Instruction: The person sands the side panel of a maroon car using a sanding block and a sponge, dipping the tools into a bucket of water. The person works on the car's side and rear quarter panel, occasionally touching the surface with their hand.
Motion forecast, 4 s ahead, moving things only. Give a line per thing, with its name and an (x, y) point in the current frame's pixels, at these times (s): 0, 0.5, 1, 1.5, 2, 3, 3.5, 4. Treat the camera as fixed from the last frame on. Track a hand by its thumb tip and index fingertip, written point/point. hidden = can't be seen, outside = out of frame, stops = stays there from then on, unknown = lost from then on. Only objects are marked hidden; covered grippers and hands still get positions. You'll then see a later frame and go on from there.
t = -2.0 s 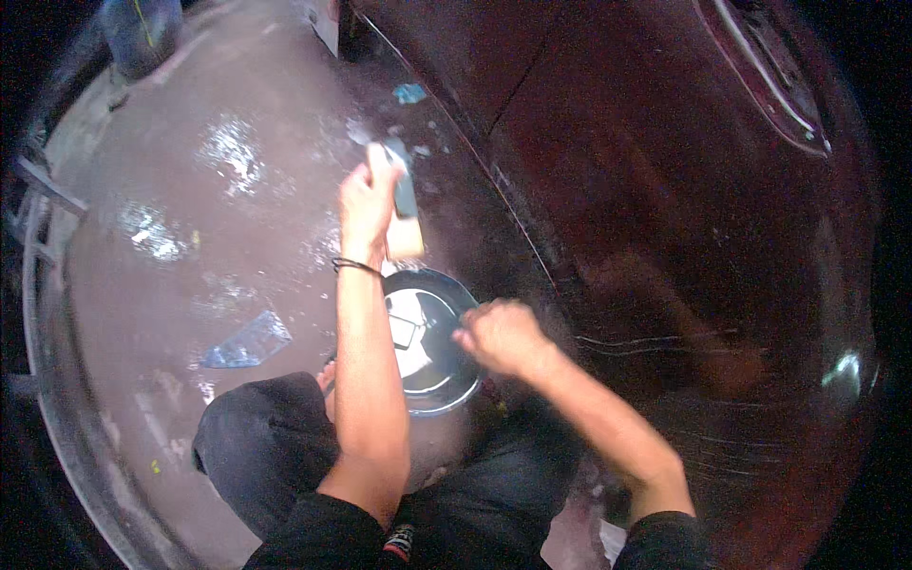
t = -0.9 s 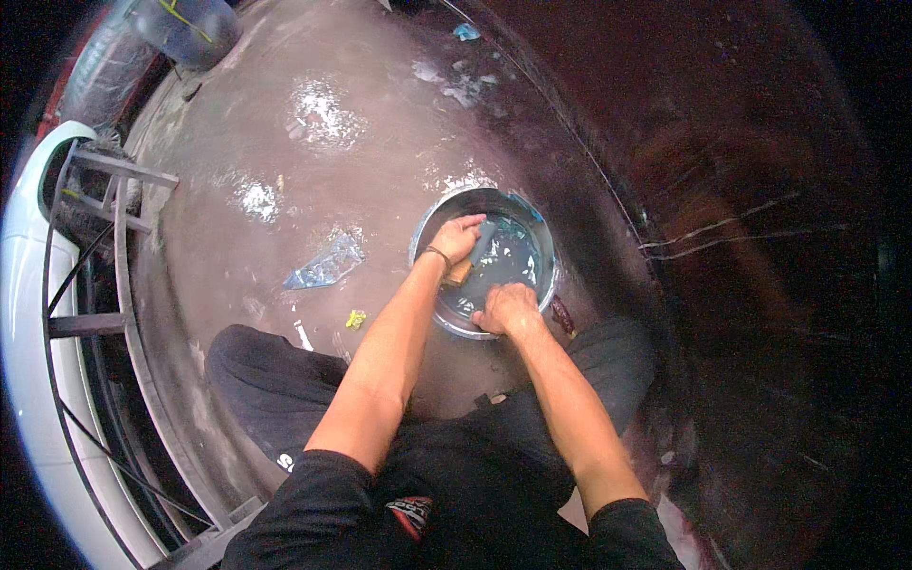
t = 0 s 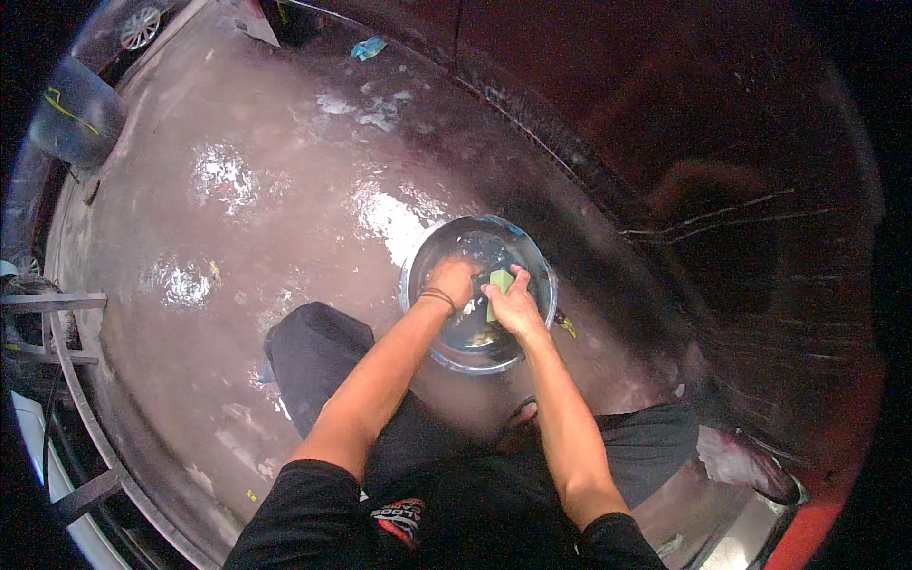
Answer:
green sanding block: (499, 286) (563, 289) (532, 290) (541, 287) (538, 281) (516, 268) hidden hidden
grey sandpaper sheet: (479, 260) (510, 262) (508, 276) (518, 279) (517, 268) hidden hidden hidden
orange sponge: (450, 301) (465, 291) (483, 280) stops
left hand: (469, 288)/(476, 267) (509, 245)/(518, 245) (497, 258)/(523, 250) (507, 266)/(529, 263) (508, 267)/(529, 258) (494, 259)/(506, 261) (482, 282)/(465, 280) (464, 274)/(461, 274)
right hand: (486, 286)/(516, 271) (573, 264)/(563, 249) (522, 284)/(539, 262) (527, 288)/(554, 265) (523, 285)/(549, 261) (494, 284)/(524, 263) (475, 311)/(488, 291) (469, 311)/(482, 292)

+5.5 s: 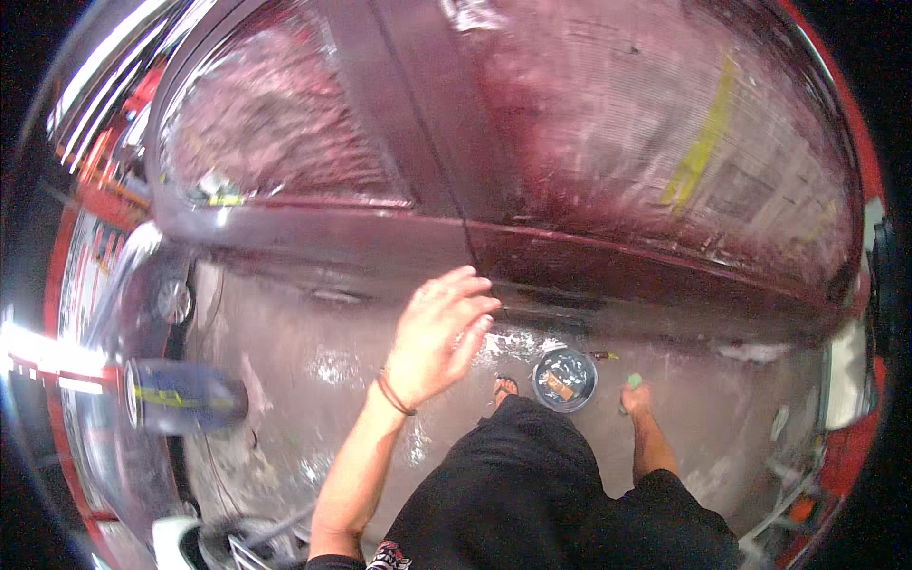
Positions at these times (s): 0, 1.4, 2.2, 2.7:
green sanding block: (634, 380) (677, 284) (708, 293) (708, 328)
left hand: (482, 321)/(493, 305) outside outside outside
right hand: (622, 385)/(642, 382) (671, 271)/(674, 293) (703, 280)/(705, 302) (707, 313)/(703, 329)

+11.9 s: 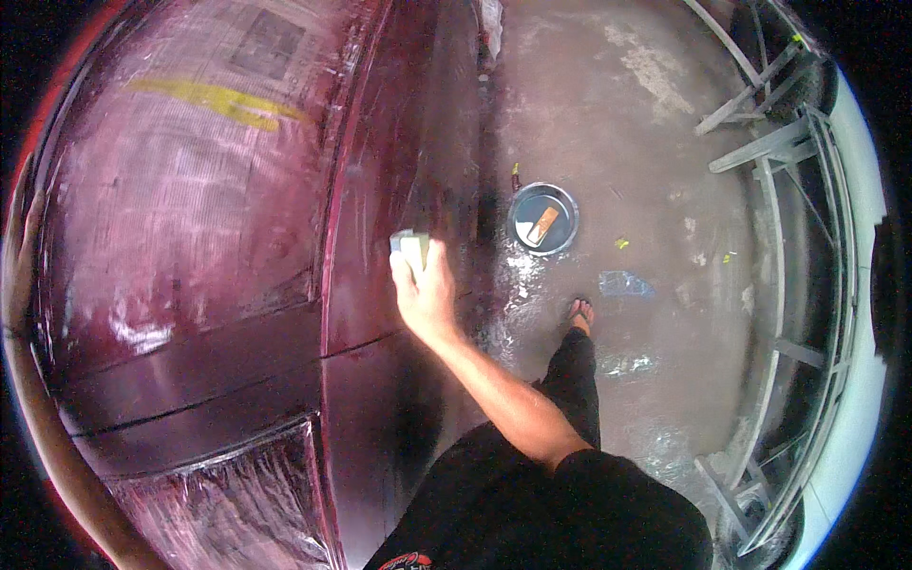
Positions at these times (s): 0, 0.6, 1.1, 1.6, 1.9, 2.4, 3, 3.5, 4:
green sanding block: (415, 247) (431, 118) (412, 80) (417, 39) (396, 107) (393, 125) (421, 130) (438, 156) (454, 99)
grey sandpaper sheet: (398, 242) (414, 118) (396, 80) (400, 41) (379, 110) (377, 125) (404, 129) (421, 154) (438, 104)
right hand: (405, 237)/(428, 224) (418, 125)/(441, 115) (398, 87)/(421, 79) (400, 47)/(426, 45) (383, 107)/(408, 92) (385, 116)/(408, 105) (408, 129)/(431, 117) (423, 149)/(442, 136) (445, 96)/(453, 96)

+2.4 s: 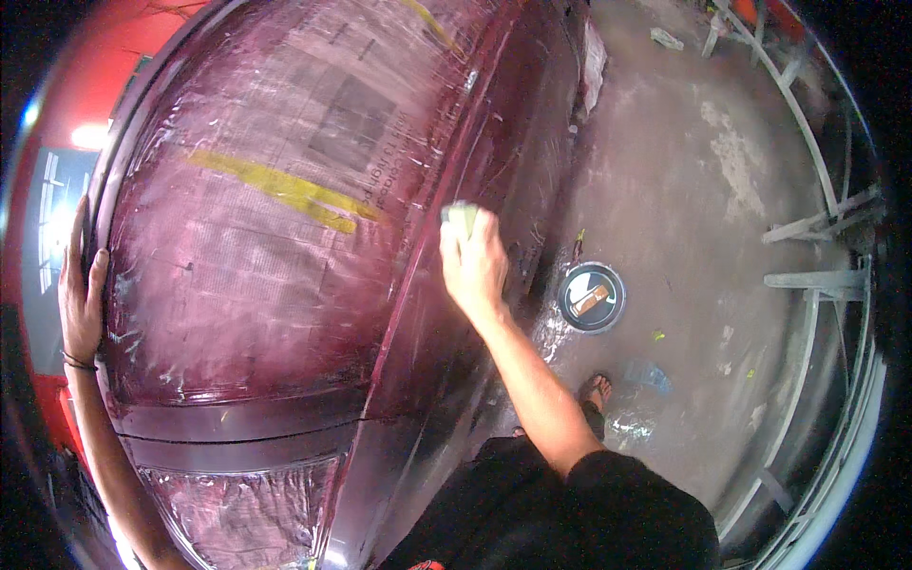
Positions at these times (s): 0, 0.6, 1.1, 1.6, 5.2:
green sanding block: (463, 218) (489, 221) (499, 248) (529, 183) (473, 335)
grey sandpaper sheet: (447, 214) (473, 217) (484, 243) (513, 185) (459, 329)
left hand: (96, 246)/(80, 201) (94, 247)/(80, 201) (93, 250)/(79, 206) (88, 246)/(78, 200) (104, 214)/(94, 166)
right hand: (457, 208)/(482, 197) (477, 219)/(502, 209) (487, 238)/(508, 228) (521, 181)/(529, 178) (468, 328)/(482, 319)

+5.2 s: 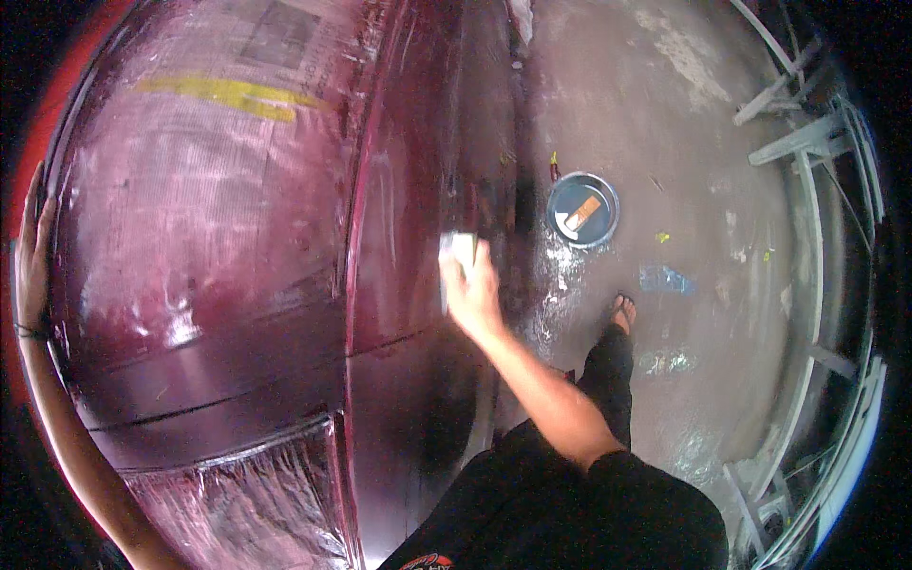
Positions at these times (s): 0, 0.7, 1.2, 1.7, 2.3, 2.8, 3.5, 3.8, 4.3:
green sanding block: (463, 249) (486, 47) (456, 10) (450, 3) (457, 30) (461, 75) (454, 53) (433, 88) (431, 62)
grey sandpaper sheet: (446, 247) (471, 47) (441, 11) (434, 5) (441, 31) (445, 77) (439, 54) (418, 91) (415, 64)
left hand: (59, 193)/(51, 158) (54, 217)/(44, 180) (53, 226)/(42, 191) (60, 221)/(45, 189) (56, 230)/(42, 196) stops
right hand: (455, 241)/(469, 231) (467, 57)/(489, 60) (439, 24)/(464, 22) (433, 14)/(459, 12) (441, 41)/(464, 37) (450, 81)/(468, 75) (443, 57)/(464, 50) (426, 96)/(446, 81) (422, 62)/(443, 49)

